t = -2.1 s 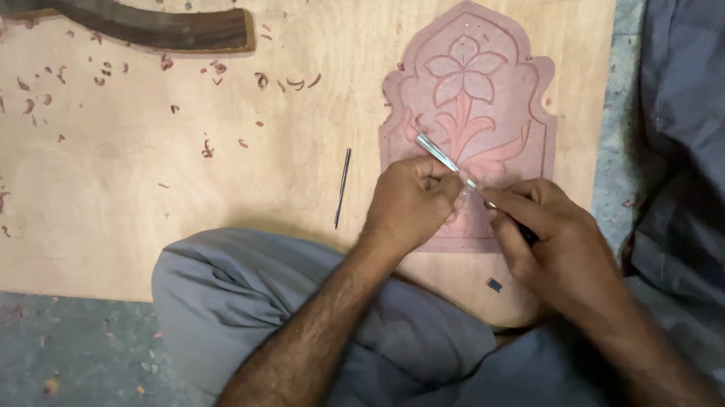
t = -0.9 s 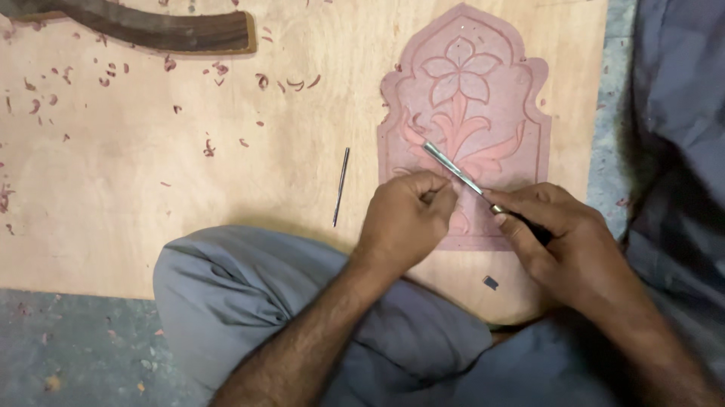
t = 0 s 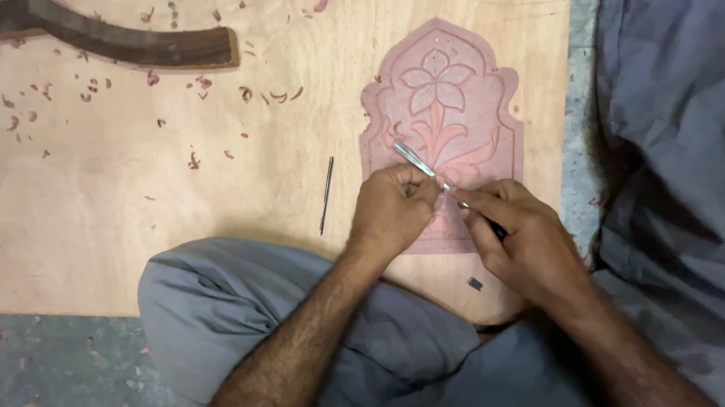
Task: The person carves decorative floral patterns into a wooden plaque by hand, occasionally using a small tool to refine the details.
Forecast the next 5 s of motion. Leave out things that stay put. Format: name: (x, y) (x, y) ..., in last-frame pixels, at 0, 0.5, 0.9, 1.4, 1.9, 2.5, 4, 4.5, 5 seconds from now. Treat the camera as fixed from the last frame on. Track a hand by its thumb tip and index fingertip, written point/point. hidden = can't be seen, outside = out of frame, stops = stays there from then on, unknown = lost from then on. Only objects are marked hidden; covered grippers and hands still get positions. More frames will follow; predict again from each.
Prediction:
black-handled carving gouge: (455, 194) (457, 198) (454, 197) (461, 168) (465, 166) (429, 163) outside outside outside
left hand: (436, 180)/(439, 194) (436, 183)/(439, 194) (438, 183)/(435, 194) (400, 169)/(402, 149) (416, 176)/(425, 160) (427, 141)/(436, 160) (420, 155)/(424, 157) (390, 221)/(409, 220) (345, 235)/(369, 215)
right hand: (472, 220)/(456, 193) (475, 224)/(461, 200) (470, 221)/(457, 193) (473, 196)/(463, 164) (471, 196)/(467, 161) (452, 190)/(442, 162) outside outside outside

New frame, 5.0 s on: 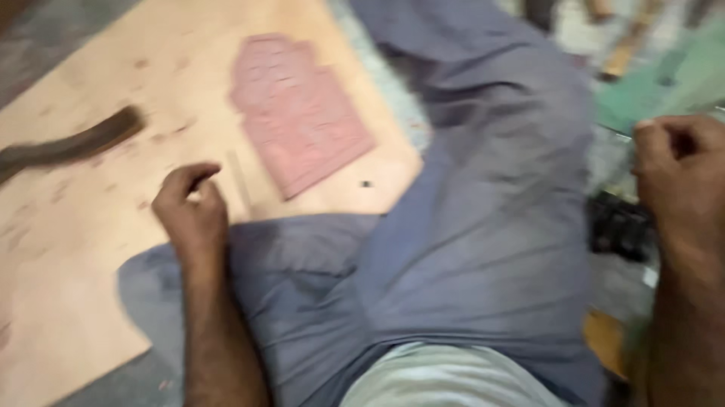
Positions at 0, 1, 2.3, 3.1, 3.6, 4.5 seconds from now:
small dark scraper piece: (366, 183) (342, 158) (259, 128) hidden hidden (351, 124)
left hand: (199, 186)/(209, 167) (249, 151)/(239, 111) (133, 112)/(136, 97) (129, 111)/(137, 98) (160, 120)/(162, 108) (255, 146)/(255, 137)
right hand: (631, 131)/(632, 136) (331, 164)/(335, 154) (244, 132)/(242, 131) (227, 131)/(230, 129) (225, 125)/(225, 126) (351, 127)/(349, 125)

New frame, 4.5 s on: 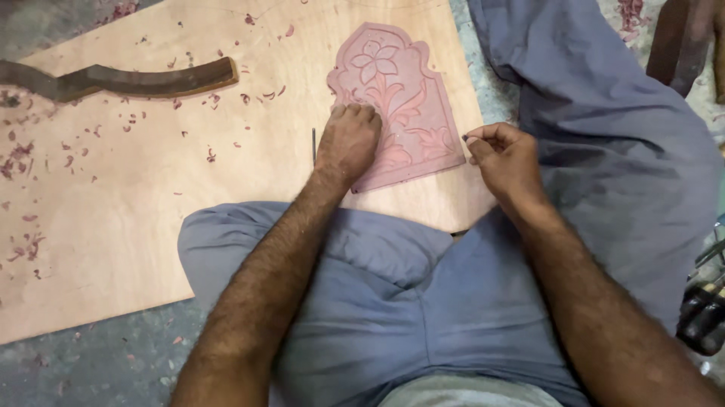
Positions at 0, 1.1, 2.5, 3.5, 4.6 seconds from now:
small dark scraper piece: (466, 138) hidden hidden (392, 127) hidden
left hand: (369, 132)/(371, 123) (222, 78)/(227, 65) (232, 88)/(237, 77) (288, 81)/(305, 65) (243, 71)/(255, 57)
right hand: (472, 140)/(469, 138) (366, 111)/(365, 108) (359, 112)/(355, 111) (396, 131)/(395, 129) (356, 115)/(351, 111)

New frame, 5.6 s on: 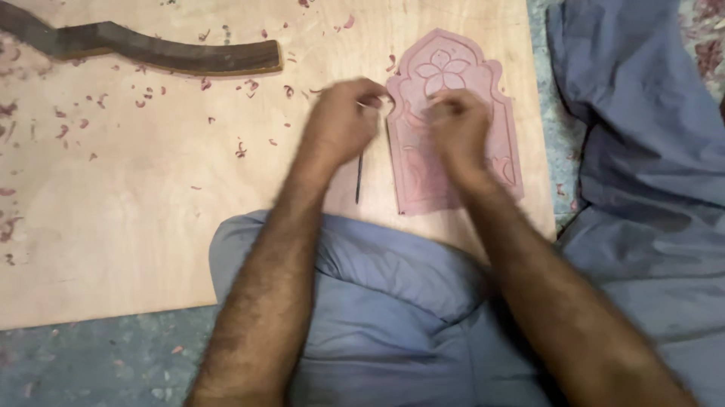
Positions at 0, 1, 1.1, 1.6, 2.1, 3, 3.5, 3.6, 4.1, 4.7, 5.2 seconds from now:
small dark scraper piece: hidden (570, 163) (568, 163) (554, 168) (546, 169) (539, 156) (554, 166) (556, 173) (531, 140) hidden hidden
thin metal carving rod: (359, 175) (359, 175) (359, 175) (360, 168) (360, 161) (385, 155) (400, 152) stops
left hand: (370, 105)/(382, 89) (432, 142)/(435, 136) (436, 144)/(438, 140) (391, 98)/(393, 58) (353, 159)/(344, 147) (433, 101)/(431, 93) (340, 81)/(339, 73) (362, 88)/(361, 82) (377, 113)/(376, 104) (403, 154)/(398, 151) (478, 276)/(473, 272)
right hand: (438, 100)/(431, 96) (577, 165)/(572, 164) (576, 166)/(571, 163) (560, 171)/(555, 167) (551, 173)/(547, 172) (542, 159)/(538, 158) (566, 174)/(561, 165) (562, 172)/(558, 166) (539, 138)/(534, 142) (581, 150)/(570, 145) (620, 174)/(601, 183)

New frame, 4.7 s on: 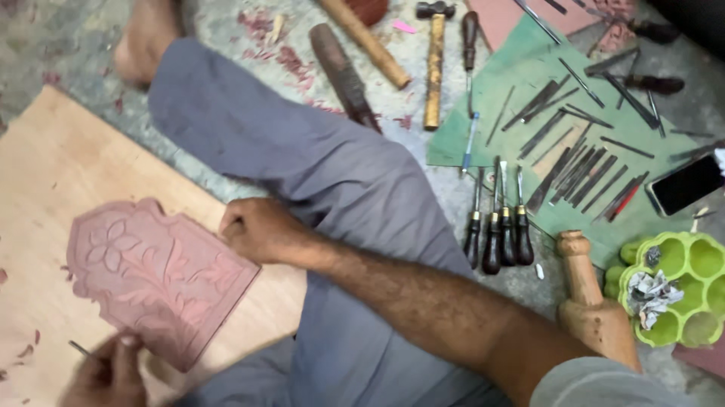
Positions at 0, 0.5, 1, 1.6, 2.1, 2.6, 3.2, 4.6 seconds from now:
small dark scraper piece: hidden hidden hidden hidden hidden (279, 215) (264, 207) (274, 213)
left hand: (130, 342)/(130, 338) (309, 349)/(310, 344) (333, 350)/(342, 338) (318, 345)/(302, 317) (102, 330)/(88, 325) (147, 327)/(133, 326) (157, 311)/(152, 314) (300, 350)/(296, 338)
right hand: (228, 227)/(224, 227) (224, 251)/(232, 259) (237, 215)/(232, 223) (234, 221)/(232, 230) (281, 201)/(289, 203) (278, 208)/(283, 215) (265, 199)/(263, 206) (278, 208)/(275, 214)

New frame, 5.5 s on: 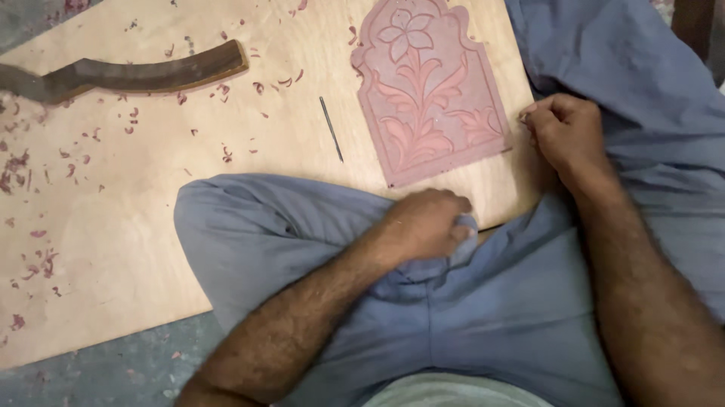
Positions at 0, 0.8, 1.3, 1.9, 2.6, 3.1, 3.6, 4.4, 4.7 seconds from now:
small dark scraper piece: (524, 116) (519, 163) hidden hidden hidden hidden hidden (517, 134) (483, 134)
left hand: (467, 234)/(467, 216) (420, 206)/(419, 196) (428, 207)/(421, 200) (335, 133)/(326, 126) (346, 145)/(336, 118) (349, 146)/(331, 116) (349, 138)/(322, 105) (319, 87)/(301, 65) (350, 96)/(338, 76)
right hand: (534, 109)/(524, 118) (522, 158)/(514, 167) (564, 147)/(553, 142) (483, 207)/(475, 212) (541, 156)/(529, 160) (633, 165)/(614, 174) (487, 165)/(476, 160) (524, 133)/(522, 134) (489, 134)/(488, 130)

